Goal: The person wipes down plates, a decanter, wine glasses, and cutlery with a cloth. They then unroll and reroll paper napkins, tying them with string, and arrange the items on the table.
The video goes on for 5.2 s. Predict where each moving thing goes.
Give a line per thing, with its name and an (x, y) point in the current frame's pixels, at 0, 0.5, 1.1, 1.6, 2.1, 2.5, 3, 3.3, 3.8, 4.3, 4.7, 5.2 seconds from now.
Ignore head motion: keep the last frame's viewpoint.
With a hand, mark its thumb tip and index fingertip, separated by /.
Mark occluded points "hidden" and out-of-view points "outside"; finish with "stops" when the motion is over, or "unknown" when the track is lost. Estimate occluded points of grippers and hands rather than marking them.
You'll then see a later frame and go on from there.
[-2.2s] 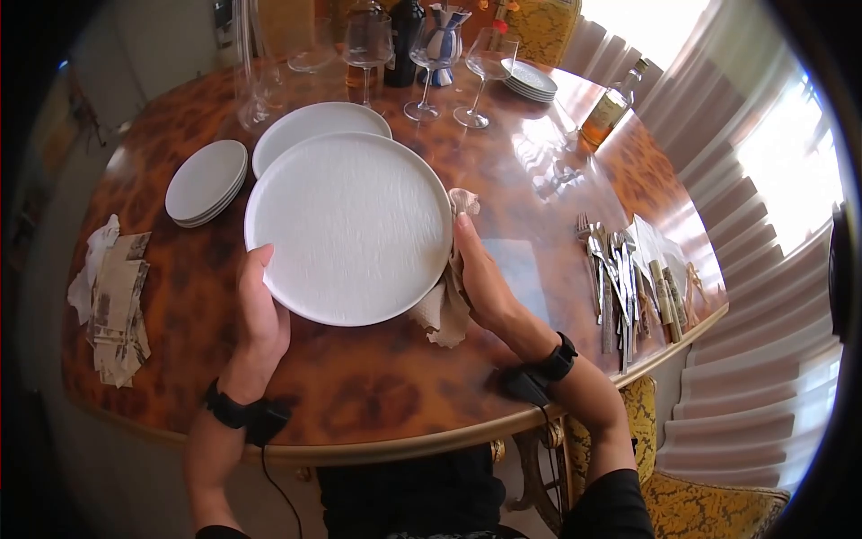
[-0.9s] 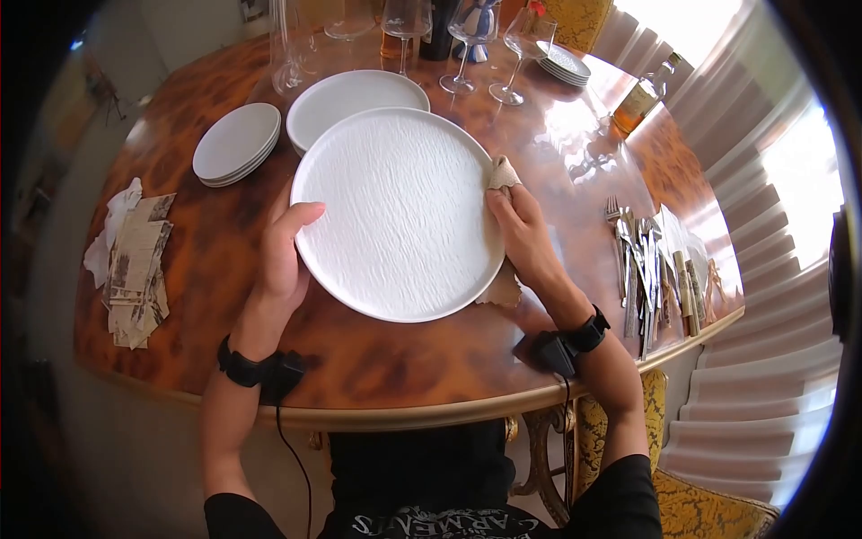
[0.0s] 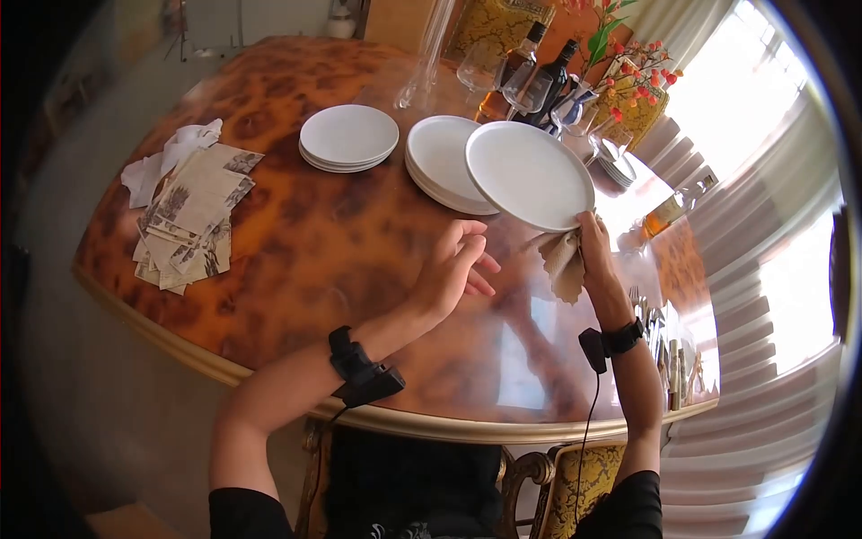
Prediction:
large white plate: (529, 175) (492, 169) (467, 154) stops
beige cloth: (563, 261) (528, 241) (533, 246) (499, 257) (479, 268) (485, 294) (484, 295) (511, 301) (540, 301) (549, 299) (599, 260) (591, 259)
left hand: (478, 234)/(482, 231) (494, 261)/(497, 255) (496, 273)/(501, 270) (511, 266)/(533, 287) (446, 242)/(471, 252) (473, 271)/(489, 299) (480, 265)/(499, 286) (505, 273)/(505, 310) (511, 290)/(501, 317) (505, 279)/(497, 307) (500, 272)/(491, 298) (498, 278)/(492, 303)
right hand: (580, 213)/(569, 219) (542, 193)/(529, 200) (542, 214)/(536, 207) (488, 268)/(492, 250) (478, 309)/(491, 279) (492, 315)/(503, 291) (487, 313)/(506, 293) (516, 308)/(523, 313) (548, 294)/(532, 296) (554, 287)/(544, 309) (604, 260)/(596, 265) (602, 264)/(585, 255)

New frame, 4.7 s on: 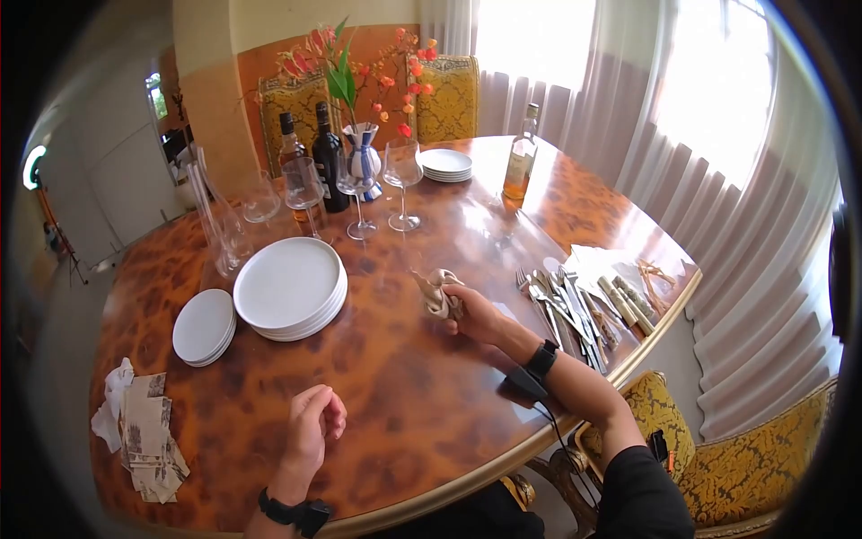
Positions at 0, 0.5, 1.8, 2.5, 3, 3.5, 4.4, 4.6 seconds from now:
beige cloth: (439, 294) (433, 297) (422, 313) (423, 314) (408, 140) (397, 223) (375, 235) (381, 262)
U-shaped glass decanter: (225, 236) (225, 236) (225, 236) (181, 201) (292, 252) (317, 280) (351, 300) (351, 299)
left hand: (328, 387)/(334, 411) (332, 391)/(339, 414) (232, 232)/(221, 231) (183, 206)/(180, 208) (229, 248)/(237, 247) (273, 276)/(281, 272) (305, 272)/(314, 275) (310, 291)/(312, 288)
right hand: (445, 289)/(439, 300) (446, 294)/(427, 297) (431, 310)/(422, 318) (431, 313)/(420, 316) (424, 170)/(419, 135) (395, 208)/(410, 236) (374, 203)/(374, 192) (367, 226)/(355, 226)

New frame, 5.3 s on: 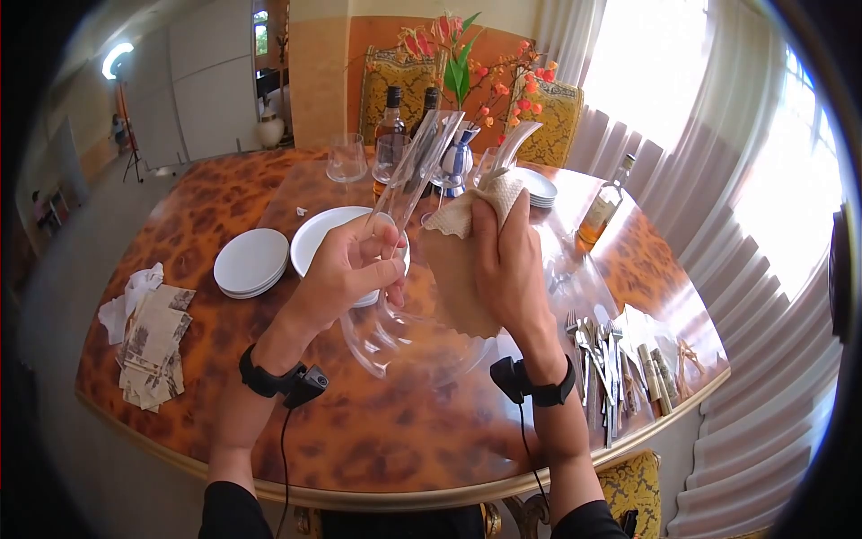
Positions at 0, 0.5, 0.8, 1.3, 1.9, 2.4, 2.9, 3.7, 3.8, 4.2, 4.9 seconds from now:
beige cloth: (469, 249) (499, 249) (510, 255) (509, 247) (500, 243) (464, 255) (436, 228) (396, 186) (397, 195) (441, 202) (461, 230)
U-shaped glass decanter: (422, 296) (435, 310) (430, 311) (429, 309) (427, 304) (403, 292) (370, 255) (310, 182) (305, 186) (351, 197) (363, 189)
left hand: (404, 263)/(399, 253) (420, 289)/(405, 283) (420, 298)/(404, 290) (426, 297)/(404, 291) (420, 289)/(403, 284) (387, 255)/(376, 253) (317, 193)/(326, 198) (230, 161)/(244, 170) (223, 160)/(233, 173) (264, 175)/(279, 189) (271, 194)/(284, 210)
right hand: (481, 208)/(494, 197) (553, 182)/(509, 183) (588, 202)/(540, 183) (580, 194)/(538, 178) (540, 193)/(509, 188) (469, 216)/(459, 203) (436, 249)/(436, 205) (404, 297)/(404, 275) (395, 298)/(393, 268) (411, 262)/(420, 229) (439, 273)/(438, 237)

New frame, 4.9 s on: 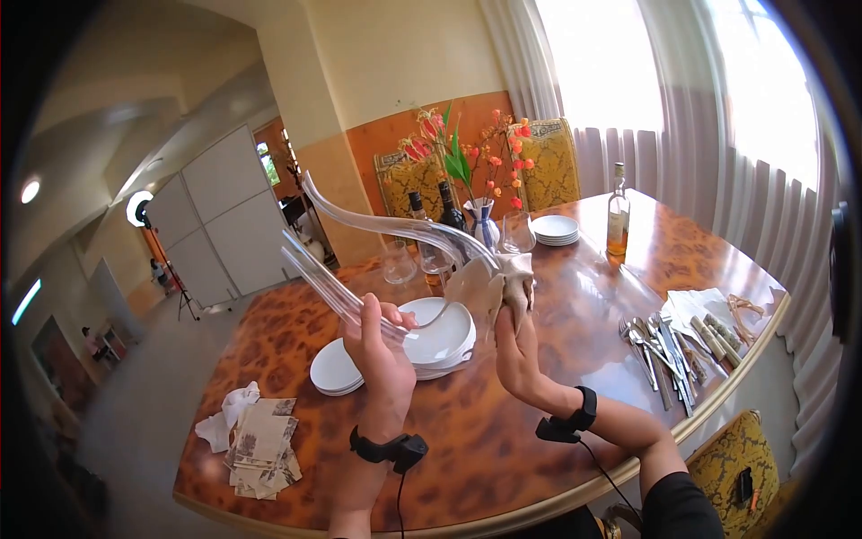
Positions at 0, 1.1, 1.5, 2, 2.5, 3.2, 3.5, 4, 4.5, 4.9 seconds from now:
beige cloth: (496, 286) (558, 322) (487, 431) (533, 347) (567, 344) (585, 355) (575, 367) (609, 331) (616, 392) (589, 374)
U-shaped glass decanter: (424, 280) (495, 306) (476, 304) (489, 328) (526, 341) (529, 359) (544, 369) (544, 381) (530, 378) (526, 373)
left hand: (367, 298)/(377, 307) (440, 320)/(447, 316) (437, 317)/(430, 313) (483, 335)/(492, 320) (548, 415)/(528, 326) (540, 414)/(534, 350) (549, 440)/(551, 381) (550, 457)/(553, 400) (555, 435)/(542, 367) (554, 445)/(555, 377)
right hand: (491, 319)/(483, 296) (575, 320)/(551, 317) (498, 424)/(481, 415) (502, 386)/(512, 345) (574, 342)/(549, 324) (620, 427)/(587, 358) (579, 401)/(577, 363) (613, 361)/(605, 342) (589, 437)/(575, 397) (581, 432)/(578, 401)

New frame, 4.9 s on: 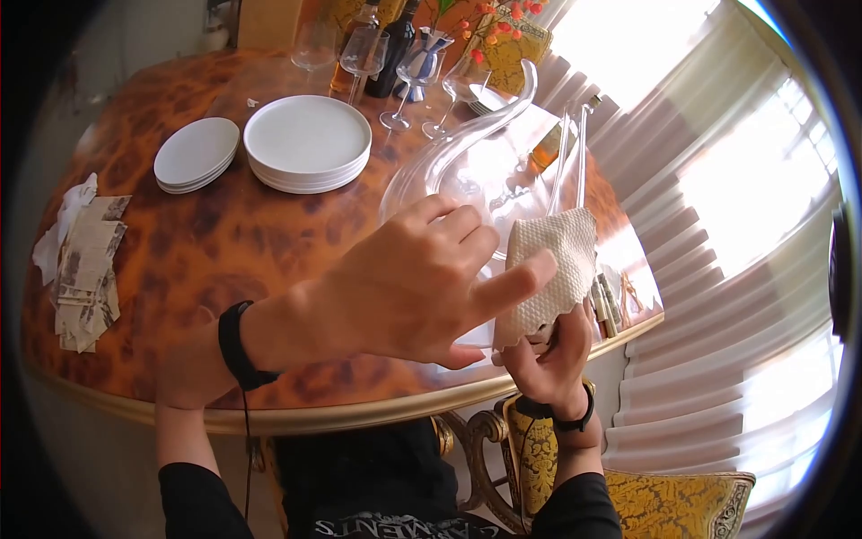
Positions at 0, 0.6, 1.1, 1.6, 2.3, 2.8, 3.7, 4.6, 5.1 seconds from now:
beige cloth: (548, 269) (540, 262) (567, 305) (565, 322) (558, 324) (539, 311) (540, 201) (472, 291) (472, 291)
U-shaped glass decanter: (482, 229) (466, 230) (464, 242) (469, 246) (467, 259) (515, 274) (395, 242) (482, 214) (590, 209)
left hand: (481, 349)/(532, 254) (479, 333)/(525, 255) (485, 351)/(523, 238) (480, 358)/(519, 249) (481, 368)/(531, 266) (486, 358)/(521, 232) (249, 316)/(406, 193) (447, 335)/(463, 292) (370, 266)/(380, 211)
right hand: (510, 339)/(521, 297) (513, 322)/(523, 296) (493, 361)/(500, 324) (499, 381)/(511, 339) (500, 393)/(517, 316) (537, 339)/(527, 302) (545, 222)/(570, 220) (592, 178)/(550, 154) (618, 194)/(596, 180)

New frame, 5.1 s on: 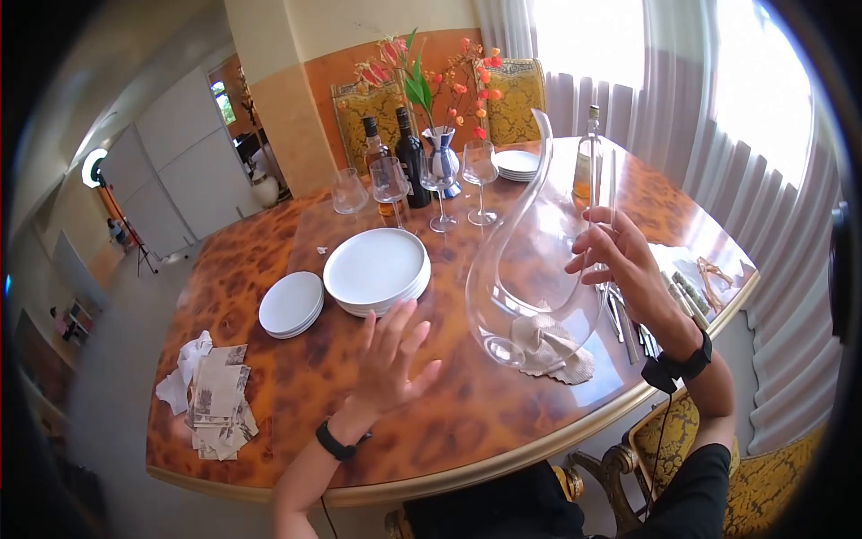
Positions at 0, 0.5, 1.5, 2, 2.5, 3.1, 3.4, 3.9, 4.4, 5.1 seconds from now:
U-shaped glass decanter: (539, 276) (556, 185) (515, 177) (522, 181) (516, 181) (519, 175) stops
long-stemmed wine glass: (480, 179) (480, 179) (480, 179) (480, 179) (480, 179) (480, 179) (480, 179) (480, 179) (479, 183) (463, 256)
left hand: (439, 360)/(427, 322) (283, 321)/(293, 323) (298, 327)/(298, 317) (305, 329)/(304, 318) (314, 331)/(315, 321) (318, 332)/(317, 322) (319, 332)/(319, 323) (324, 334)/(325, 327) (325, 335)/(328, 328) (398, 337)/(388, 311)
right hand: (596, 228)/(584, 219) (576, 135)/(582, 135) (524, 148)/(533, 141) (535, 150)/(540, 141) (532, 153)/(543, 140) (530, 154)/(548, 127) (483, 167)/(502, 145) (465, 171)/(498, 153) (464, 173)/(498, 156) (468, 242)/(489, 215)

